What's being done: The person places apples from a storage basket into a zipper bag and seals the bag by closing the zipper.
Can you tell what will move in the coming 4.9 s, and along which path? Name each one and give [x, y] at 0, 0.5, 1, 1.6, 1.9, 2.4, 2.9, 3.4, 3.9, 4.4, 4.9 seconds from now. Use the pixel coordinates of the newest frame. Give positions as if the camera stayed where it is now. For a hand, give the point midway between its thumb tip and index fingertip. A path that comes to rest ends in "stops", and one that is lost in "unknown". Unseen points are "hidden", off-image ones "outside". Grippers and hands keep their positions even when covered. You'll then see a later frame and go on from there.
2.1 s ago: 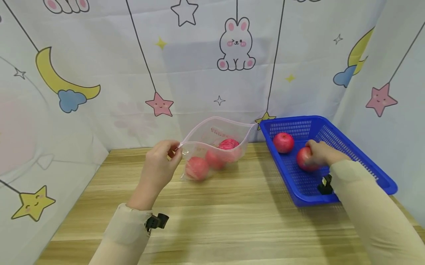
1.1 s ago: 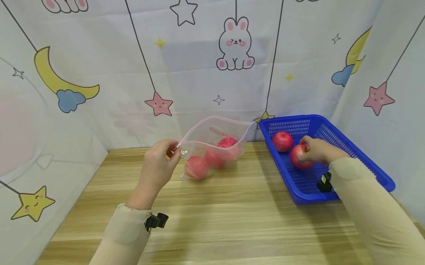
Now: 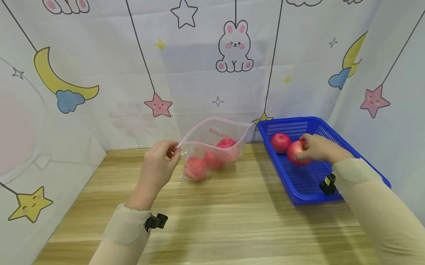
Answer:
red apple with yellowish patch: [298, 153] [298, 153] [300, 154] [299, 154] [298, 153] [296, 151] [296, 150] [293, 148] [289, 148] [289, 147] [284, 145]
right hand: [292, 149] [291, 149] [292, 150] [290, 150] [288, 149] [286, 148] [286, 146] [284, 145] [280, 145] [280, 143] [276, 144]

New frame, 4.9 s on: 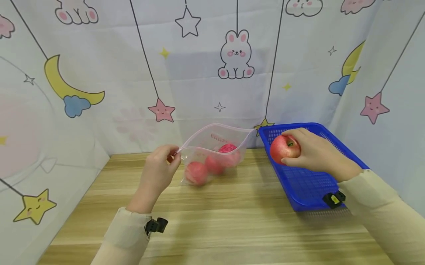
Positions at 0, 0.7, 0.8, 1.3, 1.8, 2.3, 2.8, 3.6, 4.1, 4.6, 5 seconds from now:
red apple with yellowish patch: [285, 149] [281, 148] [280, 148] [277, 147] [272, 146] [266, 146] [261, 146] [254, 143] [250, 139] [245, 135] [238, 133]
right hand: [277, 148] [272, 146] [271, 146] [269, 146] [264, 145] [258, 145] [253, 147] [247, 144] [242, 139] [237, 136] [230, 134]

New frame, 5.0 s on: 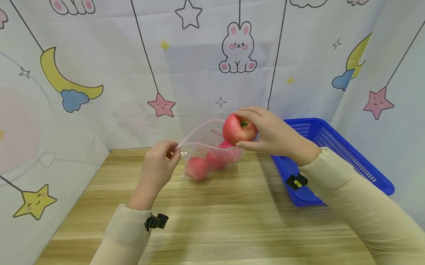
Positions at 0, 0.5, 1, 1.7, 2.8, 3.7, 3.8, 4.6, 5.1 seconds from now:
red apple with yellowish patch: [240, 130] [234, 128] [231, 130] [227, 132] [207, 170] stops
clear zipper bag: [214, 149] [213, 149] [213, 148] [212, 149] [209, 158] [211, 159] stops
right hand: [232, 131] [227, 130] [223, 132] [219, 134] [217, 130] [227, 131] [228, 131] [242, 130] [252, 131]

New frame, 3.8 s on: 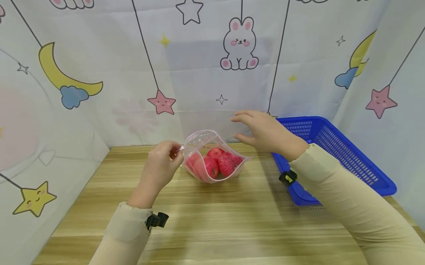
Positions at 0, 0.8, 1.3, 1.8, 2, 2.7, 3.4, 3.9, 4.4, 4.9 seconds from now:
right hand: [229, 129] [243, 129] [253, 130] [259, 130] [263, 129] [271, 128] [276, 127] [278, 126] [278, 128] [277, 130]

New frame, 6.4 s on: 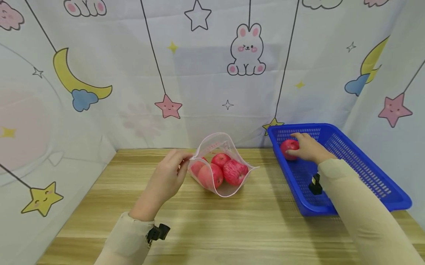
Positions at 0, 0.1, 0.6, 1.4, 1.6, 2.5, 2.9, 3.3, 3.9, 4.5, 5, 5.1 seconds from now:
red apple: [290, 149] [290, 149] [289, 149] [288, 149] [289, 149] [290, 151] [292, 154] [293, 155] [294, 156] [296, 156] [299, 156] [300, 156]
right hand: [283, 143] [283, 143] [283, 145] [281, 147] [281, 147] [284, 150] [285, 150] [285, 152] [287, 152] [289, 151] [292, 151] [293, 151]

